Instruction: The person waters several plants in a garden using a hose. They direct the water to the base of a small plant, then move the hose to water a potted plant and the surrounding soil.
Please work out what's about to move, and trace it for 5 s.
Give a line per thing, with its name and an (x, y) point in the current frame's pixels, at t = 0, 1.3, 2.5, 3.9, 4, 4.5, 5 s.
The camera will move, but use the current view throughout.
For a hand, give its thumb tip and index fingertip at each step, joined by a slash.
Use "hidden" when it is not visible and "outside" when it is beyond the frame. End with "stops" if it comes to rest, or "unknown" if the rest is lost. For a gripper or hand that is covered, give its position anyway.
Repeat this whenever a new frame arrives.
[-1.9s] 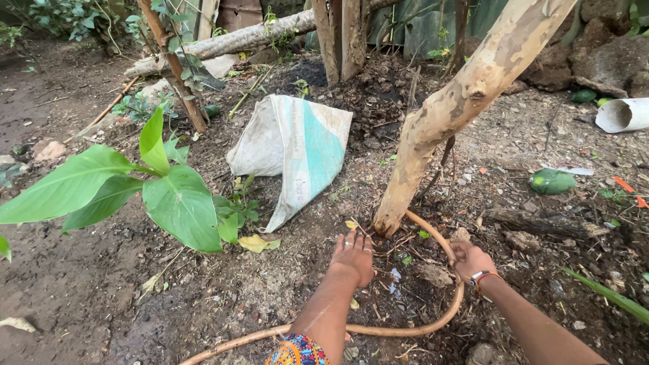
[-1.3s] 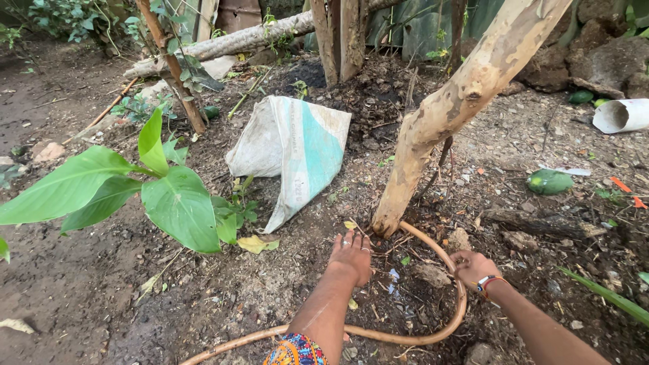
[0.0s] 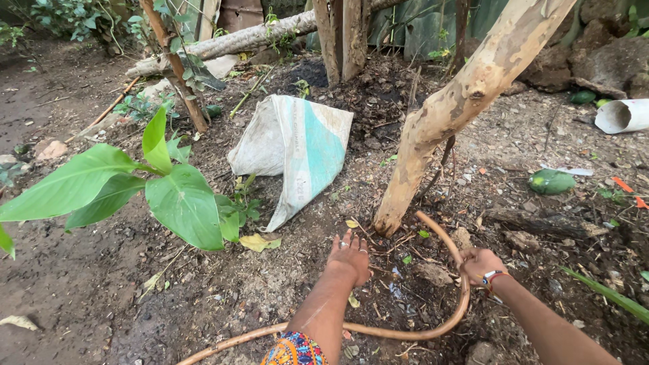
orange garden hose: (406, 335) (402, 316) (402, 302) (401, 303) (401, 305) (402, 324) (403, 336)
left hand: (366, 271)/(363, 239) (348, 263)/(350, 229) (355, 270)/(355, 235) (359, 268)/(359, 235) stops
right hand: (462, 270)/(456, 263) (471, 249)/(475, 240) (471, 238)/(472, 230) (471, 241)/(472, 233) (473, 242)/(476, 235) (470, 263)/(470, 251) (458, 273)/(455, 262)

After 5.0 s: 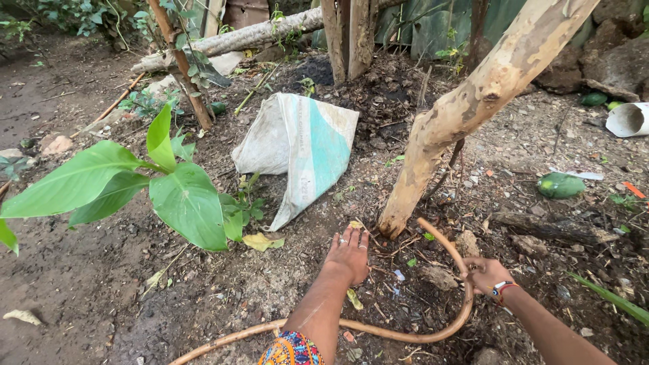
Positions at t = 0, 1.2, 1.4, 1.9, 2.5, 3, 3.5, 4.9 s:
orange garden hose: (406, 338) (380, 336) (351, 329) (207, 331) (200, 318) (187, 321) (182, 331) (129, 305)
left hand: (366, 266)/(365, 230) (321, 278)/(311, 243) (303, 296)/(289, 263) (292, 290)/(275, 259) (294, 273)/(281, 242) (279, 275)/(266, 247) (290, 287)/(274, 255) (221, 302)/(208, 269)
right hand: (463, 276)/(460, 264) (417, 269)/(408, 255) (384, 252)/(371, 238) (316, 252)/(315, 243) (311, 241)/(307, 244) (322, 266)/(313, 258) (318, 269)/(306, 263) (279, 273)/(279, 270)

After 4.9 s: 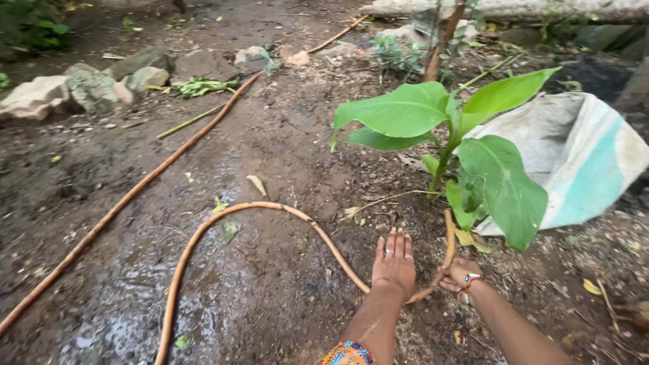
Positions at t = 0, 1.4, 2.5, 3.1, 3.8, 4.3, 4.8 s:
left hand: (408, 271)/(405, 234) (415, 269)/(419, 237) (418, 270)/(421, 242) (421, 267)/(425, 239) (419, 270)/(424, 244) (412, 290)/(431, 255) (432, 286)/(435, 253)
right hand: (441, 269)/(441, 265) (447, 269)/(447, 267) (445, 262)/(443, 260) (454, 252)/(454, 248) (452, 276)/(451, 275) stops

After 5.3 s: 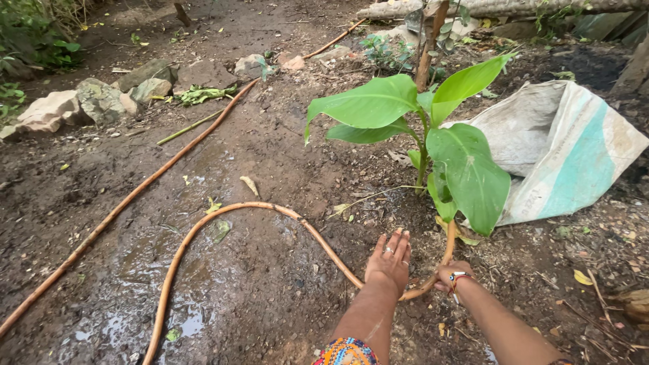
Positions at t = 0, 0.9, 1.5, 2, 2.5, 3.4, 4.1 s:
left hand: (396, 271)/(410, 242) (389, 272)/(403, 241) (393, 278)/(400, 239) (391, 280)/(401, 239) (391, 280)/(401, 239) (388, 273)/(399, 240) (390, 277)/(400, 234)
right hand: (438, 270)/(437, 273) (436, 264)/(433, 267) (429, 257)/(440, 241) (430, 251)/(437, 240) (434, 244)/(439, 238) (436, 239)/(439, 231) (434, 237)/(438, 230)

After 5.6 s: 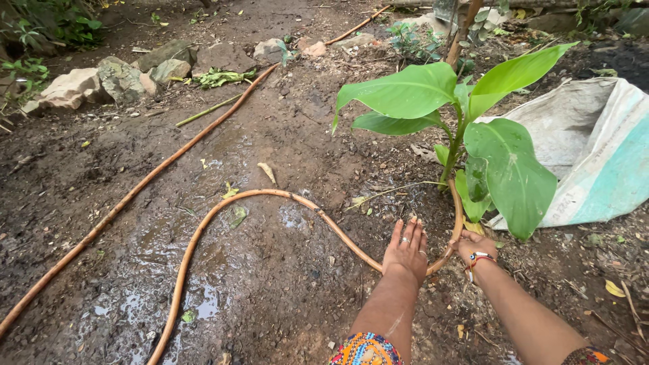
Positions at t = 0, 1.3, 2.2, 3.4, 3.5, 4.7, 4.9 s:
left hand: (414, 267)/(425, 233) (405, 275)/(423, 233) (425, 263)/(435, 237) (409, 281)/(424, 240) (419, 270)/(427, 236) (415, 274)/(428, 239) (415, 274)/(428, 238)
right hand: (452, 243)/(457, 235) (450, 255)/(453, 252) (448, 270)/(447, 271) (440, 262)/(455, 240) (438, 262)/(454, 241) (447, 255)/(463, 233) (447, 254)/(461, 233)

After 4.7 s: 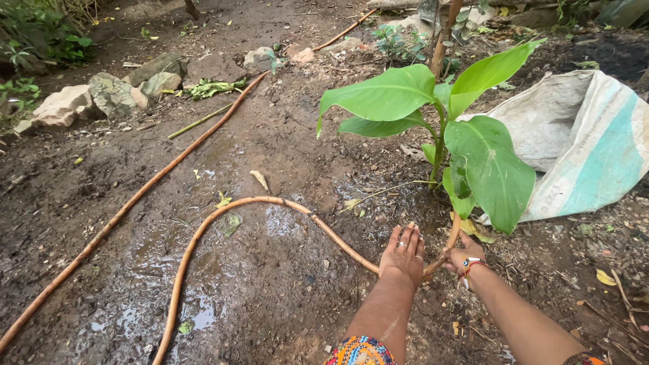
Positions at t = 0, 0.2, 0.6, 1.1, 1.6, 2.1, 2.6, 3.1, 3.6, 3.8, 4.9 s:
left hand: (411, 274)/(422, 238) (411, 273)/(422, 237) (402, 281)/(421, 239) (408, 277)/(420, 237) (405, 277)/(420, 238) (412, 272)/(421, 238) (406, 273)/(424, 241) (413, 264)/(426, 238) (410, 274)/(426, 242) (423, 274)/(435, 245) (418, 277)/(430, 246)
right hand: (444, 252)/(459, 230) (444, 252)/(457, 230) (444, 252)/(456, 229) (443, 254)/(458, 232) (445, 258)/(459, 236) (441, 261)/(442, 260) (442, 278)/(441, 276) (440, 275)/(440, 273) (443, 276)/(444, 271) (444, 275)/(445, 270) (446, 259)/(455, 240)

